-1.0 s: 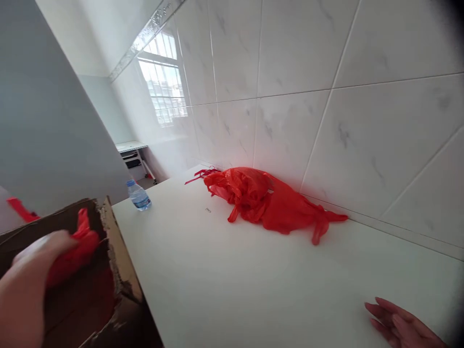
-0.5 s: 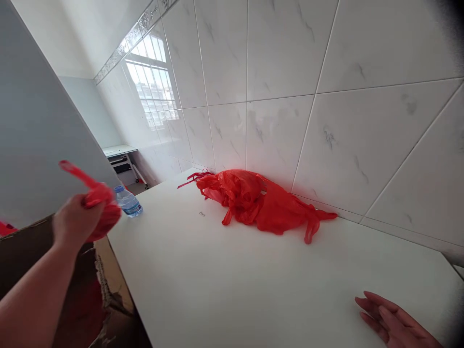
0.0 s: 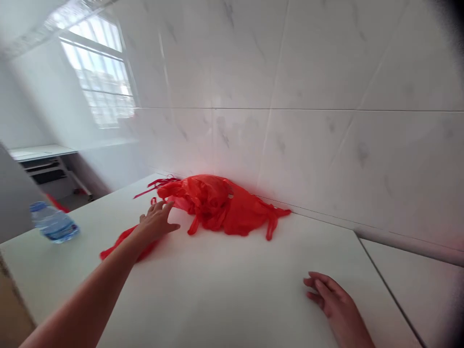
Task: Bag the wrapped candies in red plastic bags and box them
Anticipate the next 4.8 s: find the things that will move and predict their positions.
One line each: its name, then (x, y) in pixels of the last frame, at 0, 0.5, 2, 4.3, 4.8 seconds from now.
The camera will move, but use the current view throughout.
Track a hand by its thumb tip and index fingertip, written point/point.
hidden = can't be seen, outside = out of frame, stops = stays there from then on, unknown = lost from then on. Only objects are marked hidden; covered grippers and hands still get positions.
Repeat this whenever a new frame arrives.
empty red plastic bag: (243, 215) (244, 214) (284, 276) (277, 272) (273, 289)
left hand: (175, 222)/(172, 205) (247, 231)/(246, 222) (278, 315)/(304, 316) (265, 281)/(270, 271) unknown
right hand: (315, 279)/(308, 276) (304, 284)/(298, 281) (308, 295)/(307, 285) (281, 312)/(275, 294) outside

